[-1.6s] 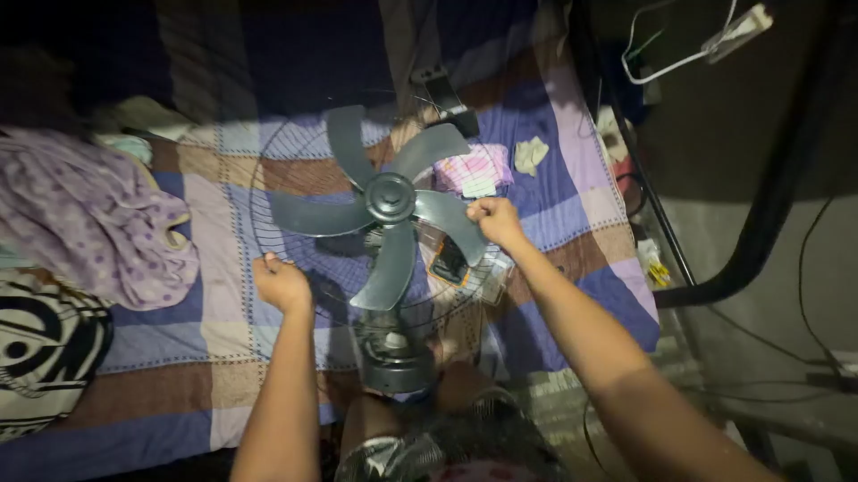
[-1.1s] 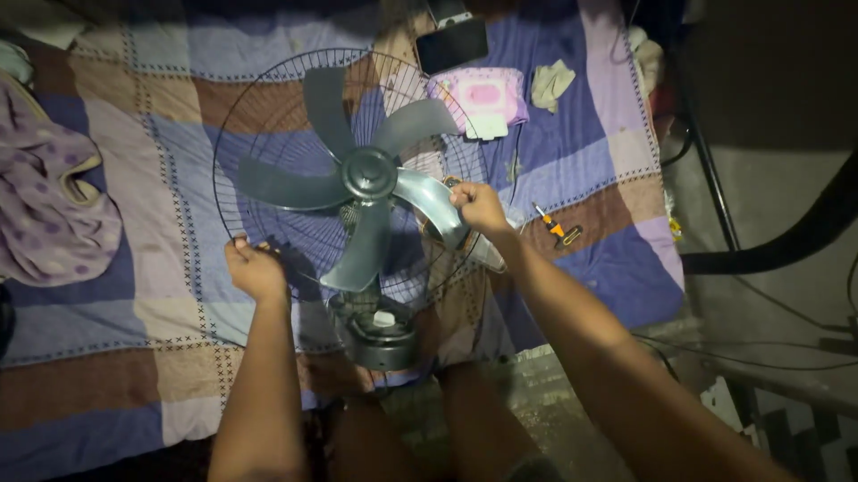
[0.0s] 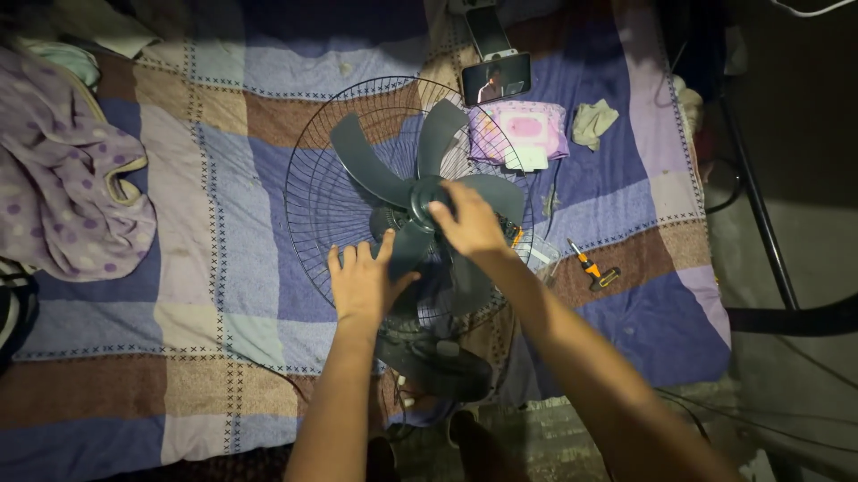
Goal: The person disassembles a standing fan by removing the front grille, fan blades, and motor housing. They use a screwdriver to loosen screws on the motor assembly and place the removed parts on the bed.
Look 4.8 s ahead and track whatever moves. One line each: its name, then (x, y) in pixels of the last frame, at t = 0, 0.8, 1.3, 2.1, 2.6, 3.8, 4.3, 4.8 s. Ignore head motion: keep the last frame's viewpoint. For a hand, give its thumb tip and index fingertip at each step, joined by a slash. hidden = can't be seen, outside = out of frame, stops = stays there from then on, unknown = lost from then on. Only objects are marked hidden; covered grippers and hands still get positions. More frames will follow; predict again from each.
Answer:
round dark blade cap: (434, 202) (424, 208) (424, 205) (423, 206) (421, 198) (412, 201) (410, 197) (420, 201)
left hand: (414, 279)/(388, 230) (406, 276)/(382, 233) (407, 279)/(382, 235) (421, 256)/(398, 215) (427, 255)/(403, 221) (405, 260)/(390, 219) (411, 256)/(394, 218) (413, 250)/(396, 217)
right hand: (435, 203)/(445, 180) (417, 199)/(443, 200) (417, 211)/(433, 190) (414, 213)/(436, 194) (420, 193)/(434, 189) (415, 218)/(431, 193) (432, 214)/(437, 190) (424, 212)/(445, 197)

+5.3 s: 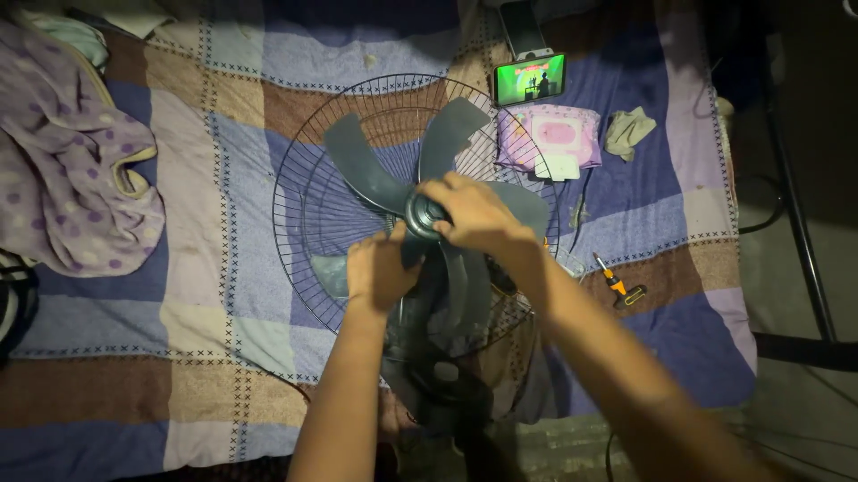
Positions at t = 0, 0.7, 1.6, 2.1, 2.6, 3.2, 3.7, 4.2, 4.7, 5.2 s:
black fan body with rear wire grille: (406, 238) (407, 235) (409, 238) (408, 239) (408, 240) (408, 237) (409, 239) (407, 240) (410, 244) (415, 256)
grey five-blade fan propeller: (429, 212) (433, 211) (433, 212) (432, 213) (431, 214) (434, 213) (432, 211) (429, 210) (433, 216) (439, 232)
round dark blade cap: (430, 210) (436, 213) (436, 213) (433, 214) (433, 213) (435, 212) (431, 213) (431, 213) (434, 218) (448, 235)
left hand: (421, 258)/(402, 228) (426, 262)/(401, 226) (427, 262)/(403, 224) (427, 263)/(403, 224) (427, 266)/(400, 226) (427, 264)/(405, 227) (425, 265)/(400, 227) (419, 265)/(400, 230) (420, 269)/(402, 233) (432, 287)/(411, 252)
right hand: (434, 229)/(422, 191) (464, 226)/(436, 194) (438, 234)/(433, 184) (439, 216)/(433, 181) (440, 227)/(431, 204) (447, 224)/(429, 196) (444, 235)/(418, 197) (430, 199)/(465, 196) (432, 201)/(463, 216) (437, 247)/(451, 220)

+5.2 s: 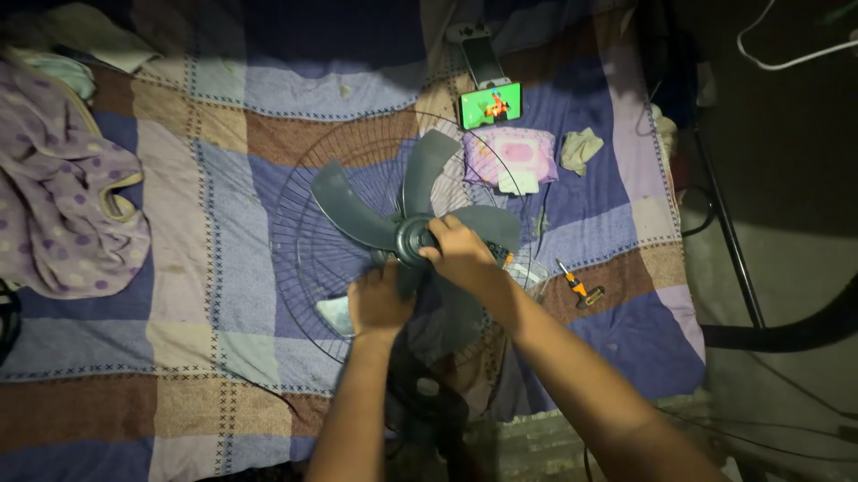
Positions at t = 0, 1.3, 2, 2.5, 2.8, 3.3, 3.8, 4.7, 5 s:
black fan body with rear wire grille: (397, 264) (404, 269) (395, 270) (401, 278) (402, 278) (391, 283) (398, 290) (399, 291) (410, 293)
grey five-blade fan propeller: (418, 240) (427, 241) (420, 237) (426, 241) (421, 243) (405, 256) (415, 265) (412, 256) (422, 259)
round dark blade cap: (426, 240) (538, 288) stops
left hand: (414, 292)/(394, 260) (411, 290)/(397, 253) (293, 286)/(297, 282) (298, 284)/(298, 280) (296, 286)/(297, 283) (288, 286)/(290, 286) (336, 278)/(316, 241) (413, 276)/(405, 244) (425, 290)/(410, 254)
right hand: (417, 253)/(429, 228) (461, 267)/(465, 265) (425, 259)/(423, 251) (440, 258)/(443, 213) (409, 263)/(395, 220) (408, 279)/(382, 247) (416, 300)/(398, 262) (439, 292)/(393, 273) (451, 280)/(408, 286)

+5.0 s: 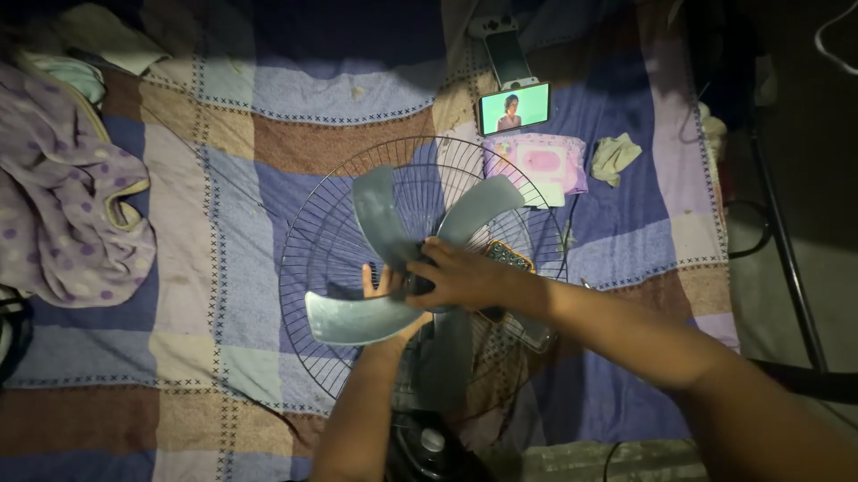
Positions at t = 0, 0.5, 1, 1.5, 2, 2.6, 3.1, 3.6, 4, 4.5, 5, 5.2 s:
left hand: (433, 304)/(419, 265) (434, 297)/(417, 265) (430, 296)/(415, 265) (418, 283)/(409, 260) (414, 278)/(409, 260) (419, 286)/(384, 258) (426, 288)/(414, 261) (436, 287)/(416, 256) (443, 287)/(426, 258) (433, 308)/(418, 287) (430, 266)/(400, 238) (431, 263)/(401, 248)
right hand: (460, 297)/(413, 302) (418, 322)/(417, 239) (431, 308)/(415, 248) (416, 316)/(417, 228) (418, 301)/(417, 234) (442, 259)/(425, 231) (424, 297)/(419, 226) (421, 300)/(424, 229) (430, 314)/(411, 244) (464, 278)/(467, 273) (448, 266)/(438, 267) (436, 256)/(435, 244)

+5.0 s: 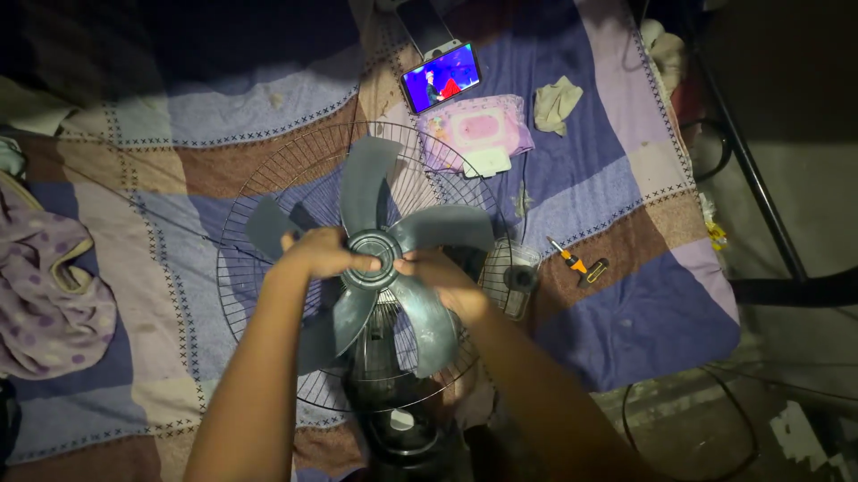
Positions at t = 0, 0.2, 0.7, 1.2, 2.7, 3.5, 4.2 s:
black fan body with rear wire grille: (370, 295) (370, 295) (370, 295) (368, 287) (372, 295) (372, 276) (359, 280)
grey five-blade fan propeller: (371, 258) (376, 257) (373, 254) (381, 250) (427, 253) (523, 261) (513, 259)
left hand: (378, 264)/(347, 241) (380, 260)/(353, 250) (377, 256)/(345, 243) (359, 230)/(349, 232) (405, 302)/(385, 285) (539, 297)/(517, 294) (276, 356)/(284, 341)
right hand: (393, 261)/(387, 263) (374, 255)/(376, 242) (373, 257)/(389, 260) (433, 246)/(416, 258) (359, 288)/(357, 259) (349, 292)/(356, 245) (355, 291)/(351, 254)

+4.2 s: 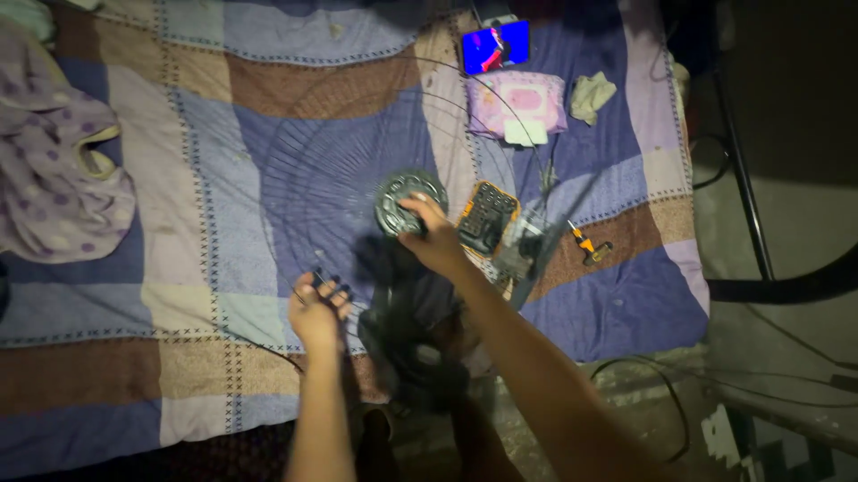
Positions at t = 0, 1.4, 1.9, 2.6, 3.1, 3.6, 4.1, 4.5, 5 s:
grey five-blade fan propeller: (547, 242) (547, 242) (547, 242) (544, 232) (622, 236) (572, 230) stops
black grille lock nut: (416, 209) (391, 208) stops
left hand: (305, 287)/(312, 275) (296, 300)/(295, 296) stops
right hand: (401, 237)/(404, 200) (391, 229)/(391, 191) (389, 224)/(402, 186) (504, 259)/(523, 222) (576, 239)/(594, 200) (377, 222)/(402, 187) (390, 223)/(412, 180) (410, 224)/(388, 188) (401, 222)/(396, 177)

